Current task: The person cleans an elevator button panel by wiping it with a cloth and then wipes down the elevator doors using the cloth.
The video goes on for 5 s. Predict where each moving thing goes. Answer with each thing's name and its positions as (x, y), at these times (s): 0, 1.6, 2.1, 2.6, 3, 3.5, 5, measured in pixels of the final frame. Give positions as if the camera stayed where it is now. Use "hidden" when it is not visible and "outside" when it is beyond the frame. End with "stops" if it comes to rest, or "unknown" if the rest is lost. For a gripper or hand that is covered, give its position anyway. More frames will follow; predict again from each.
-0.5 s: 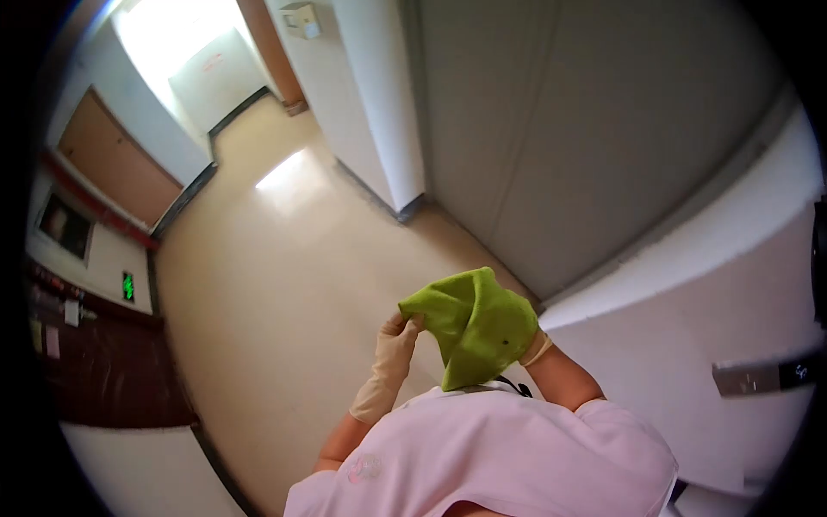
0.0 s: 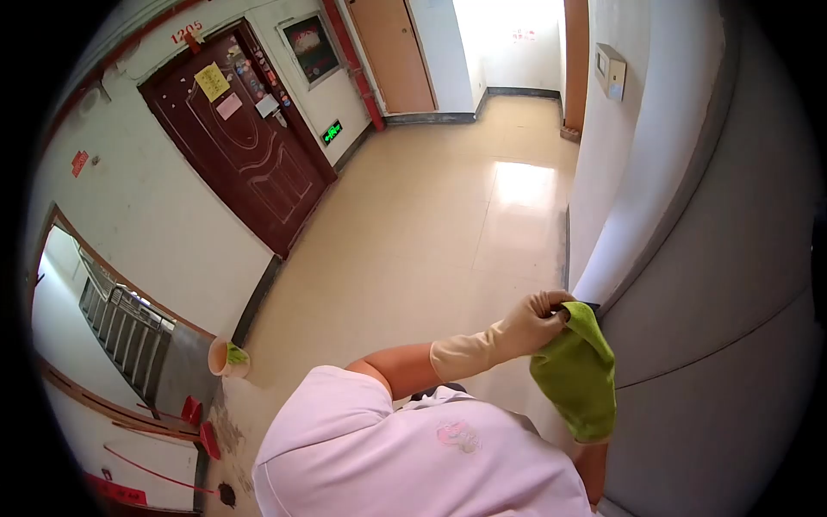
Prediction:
green cleaning cloth: (576, 368) hidden hidden hidden hidden hidden (708, 278)

